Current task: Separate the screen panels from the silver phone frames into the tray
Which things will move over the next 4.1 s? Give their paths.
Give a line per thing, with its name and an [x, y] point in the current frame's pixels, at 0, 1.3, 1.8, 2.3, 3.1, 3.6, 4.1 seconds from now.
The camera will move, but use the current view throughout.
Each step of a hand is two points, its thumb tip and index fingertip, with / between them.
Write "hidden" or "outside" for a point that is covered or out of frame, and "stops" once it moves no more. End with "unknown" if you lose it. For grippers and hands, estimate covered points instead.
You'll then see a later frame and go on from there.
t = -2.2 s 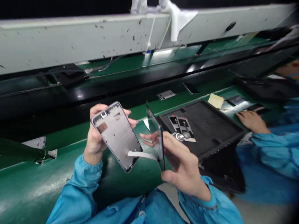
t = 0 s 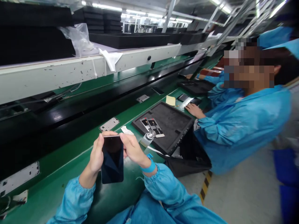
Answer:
silver phone frame: [112, 158] [101, 136] hidden hidden hidden hidden hidden
black screen panel: [113, 159] [113, 135] [119, 117] [121, 110] stops
silver phone frame: [143, 98] [143, 98] [143, 98] [143, 98] [144, 92] [135, 106] [136, 108]
left hand: [102, 133]/[116, 135] [72, 123]/[86, 120] unknown
right hand: [121, 132]/[122, 148] [108, 158]/[110, 162] [165, 140]/[147, 145] [154, 129]/[159, 125] [157, 130]/[162, 125] stops

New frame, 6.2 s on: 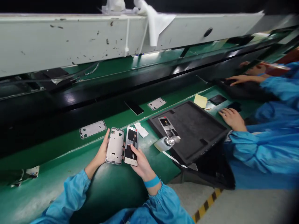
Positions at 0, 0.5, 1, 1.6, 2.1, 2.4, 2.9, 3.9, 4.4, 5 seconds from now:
silver phone frame: [115, 146] [115, 124] [124, 132] [133, 165] [113, 156] [68, 149] [79, 176] [30, 182] [80, 163] [55, 184]
screen panel with red tab: [131, 146] [135, 141] [150, 144] [141, 132] [126, 123] [103, 120] [143, 143] [124, 150] [117, 145] [107, 139]
left hand: [114, 143]/[112, 130] [105, 126]/[112, 122] [119, 123]/[130, 122] [143, 174]/[145, 148] [125, 165]/[127, 133] [86, 143]/[103, 123] [85, 131]/[121, 125] [84, 139]/[89, 111] [97, 152]/[94, 122] [101, 139]/[100, 117]
right hand: [129, 145]/[126, 144] [131, 141]/[127, 141] [148, 143]/[146, 151] [153, 134]/[150, 128] [143, 130]/[143, 134] [123, 147]/[129, 150] [147, 142]/[132, 140] [126, 171]/[121, 145] [121, 173]/[120, 142] [103, 164]/[105, 138]

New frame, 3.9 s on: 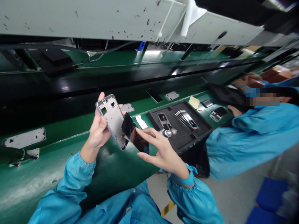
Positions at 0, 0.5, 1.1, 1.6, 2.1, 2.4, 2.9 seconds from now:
silver phone frame: [114, 121] [117, 128] [113, 125] [128, 147] [116, 137] [103, 141] [99, 145]
screen panel with red tab: [135, 133] [128, 128] [120, 122] [128, 148] [115, 138] [101, 143] [97, 146]
left hand: [105, 116]/[104, 93] [115, 131]/[112, 103] [119, 119]/[115, 100] [123, 117]/[138, 125] [94, 106]/[111, 106] [57, 115]/[82, 92] [46, 121]/[75, 102]
right hand: [135, 152]/[133, 128] [133, 152]/[131, 126] [113, 145]/[115, 122] [142, 122]/[127, 135] [132, 145]/[122, 150] [121, 169]/[125, 175] [107, 171]/[112, 171]

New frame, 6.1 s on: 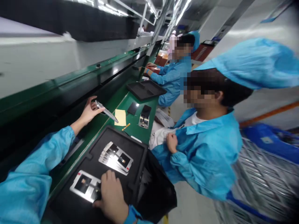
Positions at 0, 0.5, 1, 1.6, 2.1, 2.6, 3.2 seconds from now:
screen panel with red tab: [87, 186] [95, 191] hidden hidden hidden hidden hidden
right hand: [95, 210]/[99, 180] [88, 210]/[102, 199] unknown

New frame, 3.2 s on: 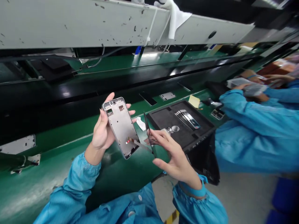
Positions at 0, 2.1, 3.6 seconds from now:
silver phone frame: [121, 128] [122, 129] [139, 142]
screen panel with red tab: [149, 135] [127, 129] [139, 143]
left hand: [103, 104]/[113, 92] [121, 119]/[120, 104] [132, 114]/[138, 117]
right hand: [151, 159]/[150, 129] [130, 154]/[128, 123] [147, 124]/[137, 134]

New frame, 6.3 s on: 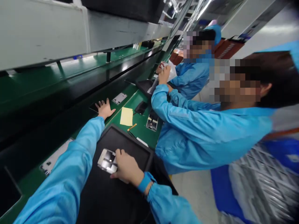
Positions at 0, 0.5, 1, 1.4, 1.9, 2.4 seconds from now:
silver phone frame: [119, 98] [119, 99] [60, 149] [13, 204] outside outside
stack of screen panels: [109, 161] [112, 165] [110, 200] [104, 211] stops
left hand: [117, 109]/[106, 99] [121, 103]/[112, 92] [35, 150]/[35, 135] unknown
right hand: [112, 180]/[115, 156] [120, 183]/[117, 163] [108, 189]/[99, 201] [97, 200]/[104, 184] unknown

